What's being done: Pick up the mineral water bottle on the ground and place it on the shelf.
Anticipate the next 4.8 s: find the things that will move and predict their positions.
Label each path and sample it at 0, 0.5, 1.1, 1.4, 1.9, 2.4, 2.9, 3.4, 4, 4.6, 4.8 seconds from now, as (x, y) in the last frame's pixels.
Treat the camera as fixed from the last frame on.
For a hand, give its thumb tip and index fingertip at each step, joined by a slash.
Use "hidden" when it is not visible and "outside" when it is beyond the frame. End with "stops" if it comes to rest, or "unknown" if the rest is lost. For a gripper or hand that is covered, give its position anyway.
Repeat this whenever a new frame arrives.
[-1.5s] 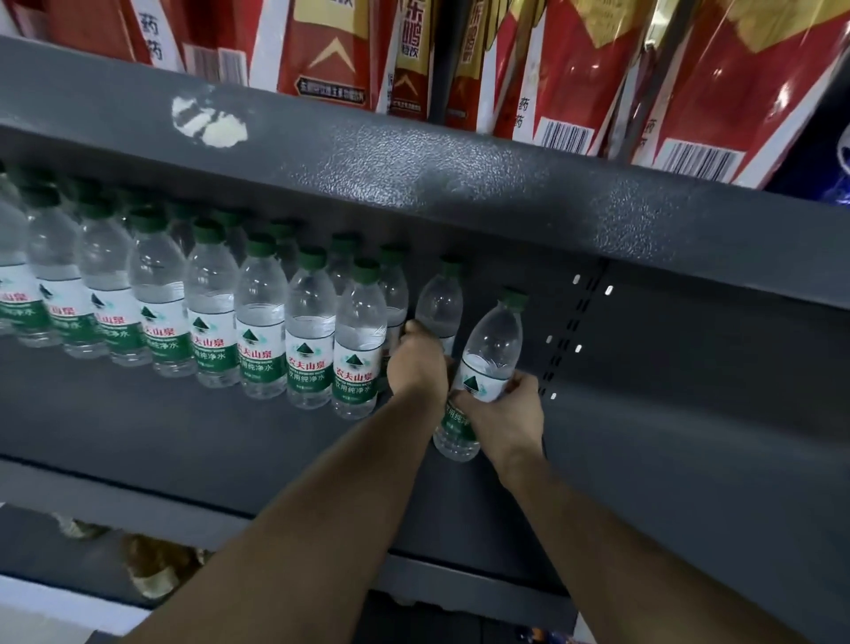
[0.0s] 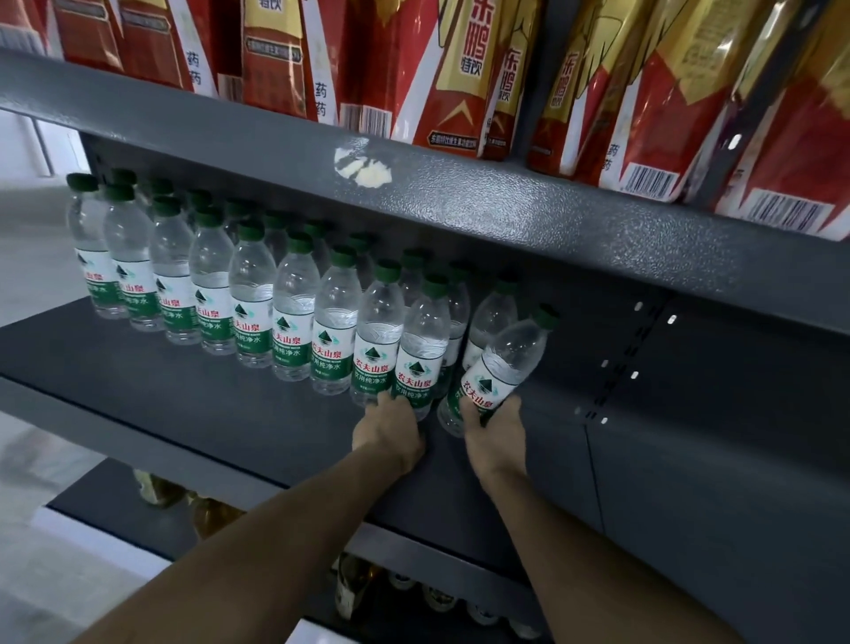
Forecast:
green-capped clear water bottle: (495, 373) (469, 364) stops
left hand: (415, 425)/(401, 404) (426, 424)/(418, 410) (382, 444)/(380, 438) (262, 490)/(271, 488) outside outside outside outside outside outside outside
right hand: (468, 400)/(490, 402) (461, 407)/(473, 388) (433, 408)/(450, 418) (315, 490)/(363, 488) outside outside outside outside outside outside outside

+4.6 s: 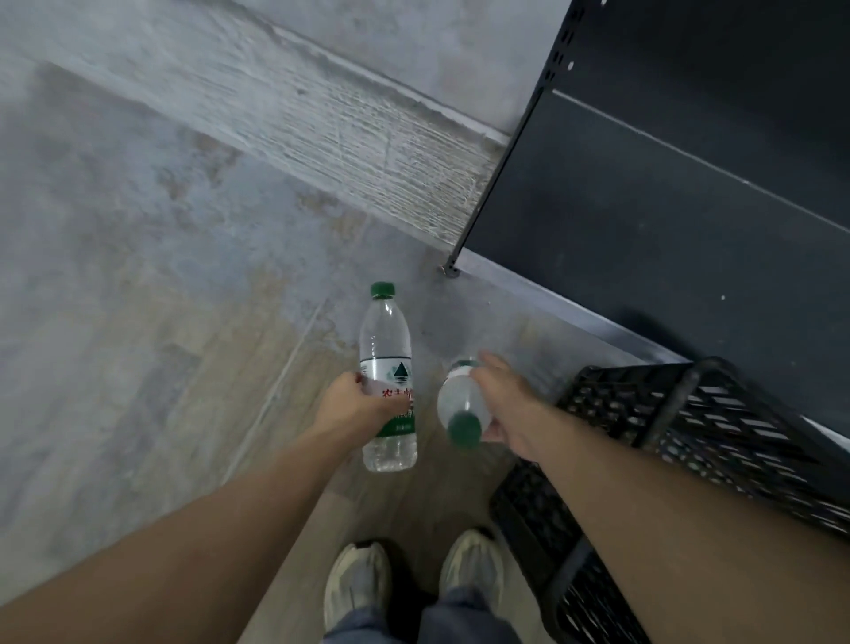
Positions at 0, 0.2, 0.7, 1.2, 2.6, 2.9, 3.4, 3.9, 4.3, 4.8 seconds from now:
green-capped clear water bottle: (386, 378) (392, 374) (380, 393) (394, 436) hidden hidden hidden hidden hidden hidden
green-capped clear water bottle: (464, 401) (468, 389) (456, 406) (488, 442) hidden hidden hidden hidden hidden hidden
left hand: (410, 403)/(383, 390) (416, 413)/(390, 384) (398, 448)/(388, 407) (414, 509)/(412, 459) unknown
right hand: (466, 372)/(469, 357) (482, 370)/(460, 369) (437, 470)/(444, 416) (444, 457)/(488, 441) unknown

